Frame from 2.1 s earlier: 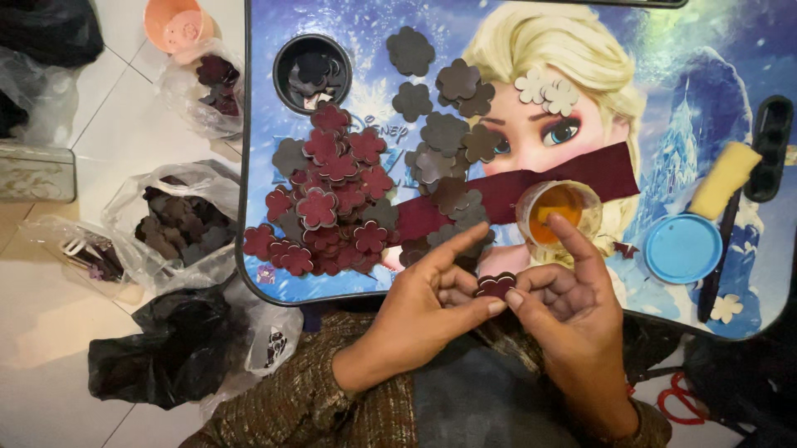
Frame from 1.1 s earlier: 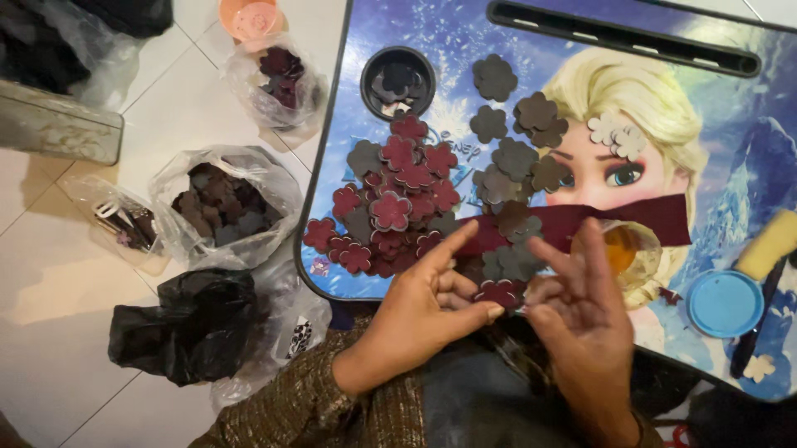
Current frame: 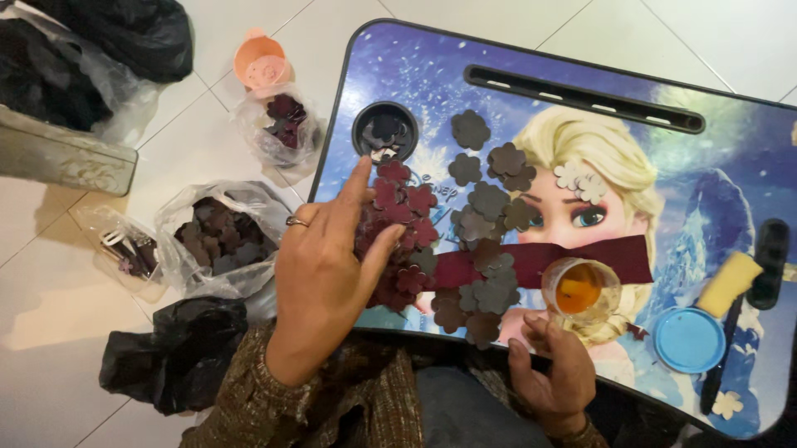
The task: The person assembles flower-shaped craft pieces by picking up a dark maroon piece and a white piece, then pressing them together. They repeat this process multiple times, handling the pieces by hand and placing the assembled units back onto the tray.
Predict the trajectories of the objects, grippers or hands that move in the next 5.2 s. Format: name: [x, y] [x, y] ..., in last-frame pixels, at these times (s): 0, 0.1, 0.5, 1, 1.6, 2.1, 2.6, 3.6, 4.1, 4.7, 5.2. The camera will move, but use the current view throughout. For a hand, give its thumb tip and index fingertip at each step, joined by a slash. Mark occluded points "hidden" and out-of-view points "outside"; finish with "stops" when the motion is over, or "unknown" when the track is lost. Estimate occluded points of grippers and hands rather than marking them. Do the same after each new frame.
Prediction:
small white-backed maroon flower: [582, 182] [582, 182] [582, 182] [599, 182] [541, 324] [505, 308] [503, 301] [524, 329] [521, 333] [529, 355] [528, 362]
left hand: [399, 232]/[369, 160] [431, 231]/[412, 164] [534, 308]/[542, 273] [496, 313]/[514, 265] [565, 334]/[571, 299] [523, 302]/[532, 291] [517, 301]/[524, 269] [525, 326]/[535, 282] [523, 328]/[525, 277] [525, 346]/[526, 284] [523, 350]/[536, 279]
right hand: [516, 338]/[550, 318] [524, 340]/[553, 321] [672, 243]/[737, 186] [609, 197]/[644, 123] [597, 334]/[658, 253] [566, 314]/[601, 281] [577, 336]/[614, 308] [570, 359]/[556, 330] [590, 353]/[597, 331] [559, 352]/[578, 341] [563, 367]/[576, 355]

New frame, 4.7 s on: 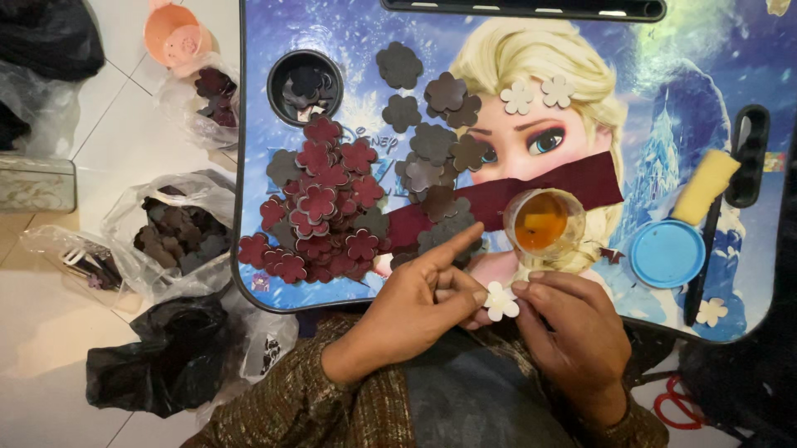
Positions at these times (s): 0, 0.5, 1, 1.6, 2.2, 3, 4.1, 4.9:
small white-backed maroon flower: [501, 301] [496, 311] [560, 315] [574, 316] [543, 309] [530, 302] [502, 326] [483, 304]
dark brown flower cutout: hidden hidden [447, 278] [447, 278] [447, 278] hidden [471, 266] [474, 291]
left hand: [477, 297]/[476, 230] [474, 302]/[482, 222] [454, 134]/[457, 104] [411, 158]/[411, 134] [400, 240]/[401, 217] [468, 271]/[451, 251] [442, 255]/[449, 262] [449, 282]/[479, 270]
right hand: [516, 297]/[530, 283] [520, 312]/[529, 298] [565, 322]/[626, 283] [586, 329]/[643, 292] [555, 320]/[601, 283] [545, 312]/[584, 276] [520, 328]/[553, 251] [502, 309]/[520, 241]

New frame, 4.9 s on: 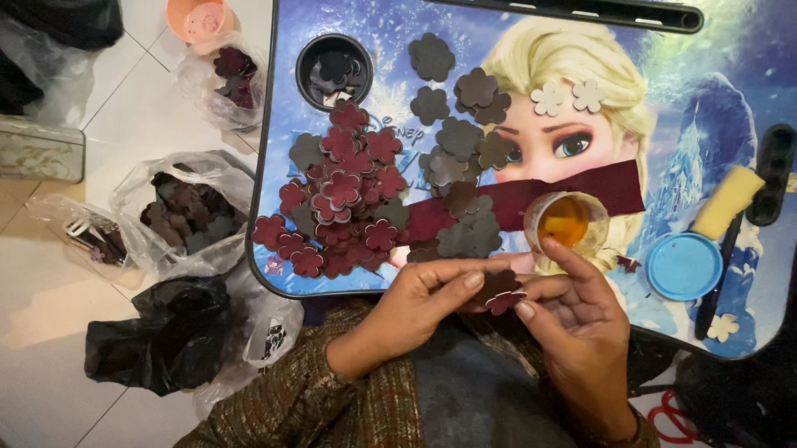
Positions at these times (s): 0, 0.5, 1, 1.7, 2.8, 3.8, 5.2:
small white-backed maroon flower: [504, 301] [525, 305] [486, 306] [481, 298] [480, 294] [488, 297] [487, 297]
dark brown flower cutout: [497, 287] [481, 291] [482, 297] [480, 292] [478, 288] [488, 293] [487, 294]
left hand: [474, 276]/[503, 267] [466, 268]/[492, 272] [467, 275]/[494, 283] [465, 273]/[490, 282] [479, 290]/[475, 238] [479, 294]/[471, 235] [476, 299]/[469, 237]
right hand: [524, 307]/[547, 241] [544, 305]/[573, 236] [507, 307]/[528, 239] [499, 297]/[526, 235] [507, 301]/[530, 240] [498, 301]/[520, 240] [523, 296]/[542, 241]

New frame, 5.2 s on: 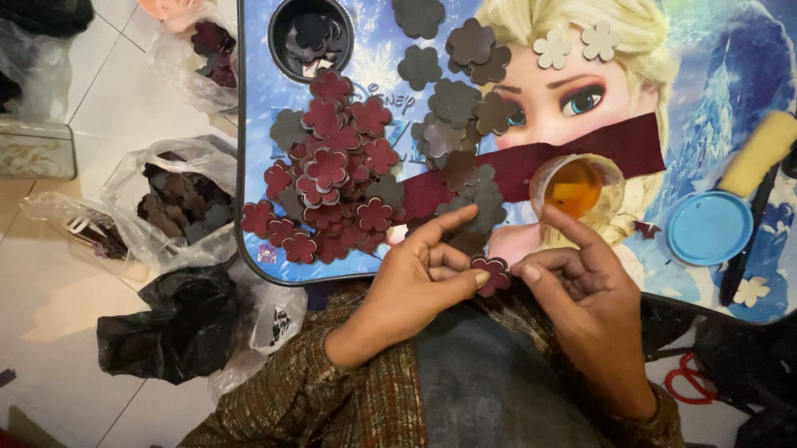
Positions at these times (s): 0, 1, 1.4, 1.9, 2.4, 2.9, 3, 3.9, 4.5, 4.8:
small white-backed maroon flower: [599, 42] [599, 42] [599, 42] [597, 39] [529, 267] [504, 240] [504, 242] [502, 234] [513, 245] [519, 253]
left hand: [479, 279]/[469, 213] [308, 126]/[238, 31] [505, 176]/[507, 105] [484, 209]/[482, 159] [543, 281]/[551, 241] [514, 233]/[523, 224] [516, 233]/[526, 225] [507, 231]/[517, 199] [514, 240]/[520, 199] [514, 245]/[525, 203]
right hand: [529, 274]/[550, 213] [516, 275]/[543, 209] [648, 229]/[718, 166] [618, 32]/outside [583, 269]/[638, 180] [583, 227]/[618, 186] [571, 224]/[607, 183] [574, 267]/[615, 222] [575, 305]/[583, 266] [563, 288]/[543, 256]

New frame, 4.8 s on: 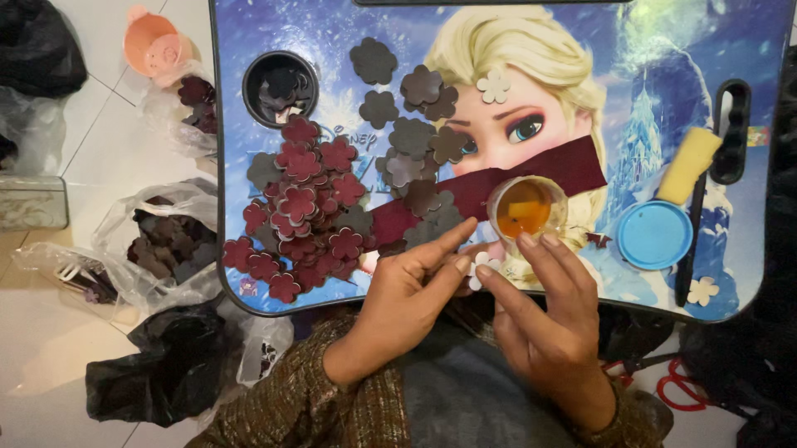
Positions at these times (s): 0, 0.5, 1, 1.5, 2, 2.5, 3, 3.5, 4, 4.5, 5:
small white-backed maroon flower: [483, 270] [480, 271] [486, 290] [508, 285] [517, 285] [508, 285] [499, 298] [493, 303] [467, 299] [461, 299] [456, 296]
dark brown flower cutout: [421, 87] [421, 87] [421, 87] [421, 87] [421, 87] [421, 87] [458, 237] [472, 287] [464, 292] stops
left hand: [463, 262]/[474, 224] [459, 263]/[465, 223] [464, 275]/[477, 236] [399, 185]/[396, 163] [422, 131]/[415, 118] [424, 96]/[414, 79] [439, 237]/[447, 224] [439, 281]/[463, 260] [420, 272]/[456, 257] [418, 274]/[449, 254] [430, 294]/[435, 240]
right hand: [511, 298]/[486, 270] [510, 302]/[484, 277] [501, 293]/[518, 271] [528, 300]/[560, 269] [536, 300]/[571, 269] [530, 301]/[561, 272] [519, 314]/[552, 260] [505, 306]/[516, 241] [473, 300]/[480, 235] [465, 301]/[475, 236] [469, 295]/[486, 228]

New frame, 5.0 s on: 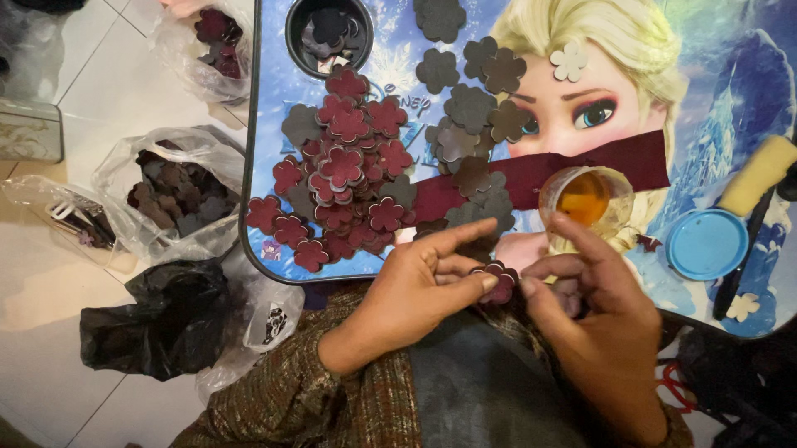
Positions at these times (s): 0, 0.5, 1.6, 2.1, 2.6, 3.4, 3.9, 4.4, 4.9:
small white-backed maroon flower: [497, 285] [498, 287] [503, 285] [486, 285] [432, 242] hidden hidden hidden hidden
small white-backed maroon flower: [569, 63] [569, 63] [569, 63] [569, 63] [569, 63] [569, 63] [606, 62] [551, 269] [531, 253]
dark brown flower cutout: [496, 280] [497, 282] [503, 280] [484, 281] [429, 242] hidden hidden hidden hidden
left hand: [487, 283]/[492, 224] [490, 285]/[493, 226] [489, 288]/[486, 217] [469, 294]/[473, 218] [413, 254]/[404, 180] [440, 153]/[437, 97] [485, 251]/[493, 216] [561, 285]/[567, 244] [535, 261]/[555, 221]
right hand: [530, 288]/[562, 219] [515, 294]/[544, 225] [529, 283]/[555, 216] [499, 280]/[526, 210] [469, 291]/[506, 199] [712, 73]/outside [617, 59]/outside [579, 293]/[636, 179] [588, 291]/[573, 260]

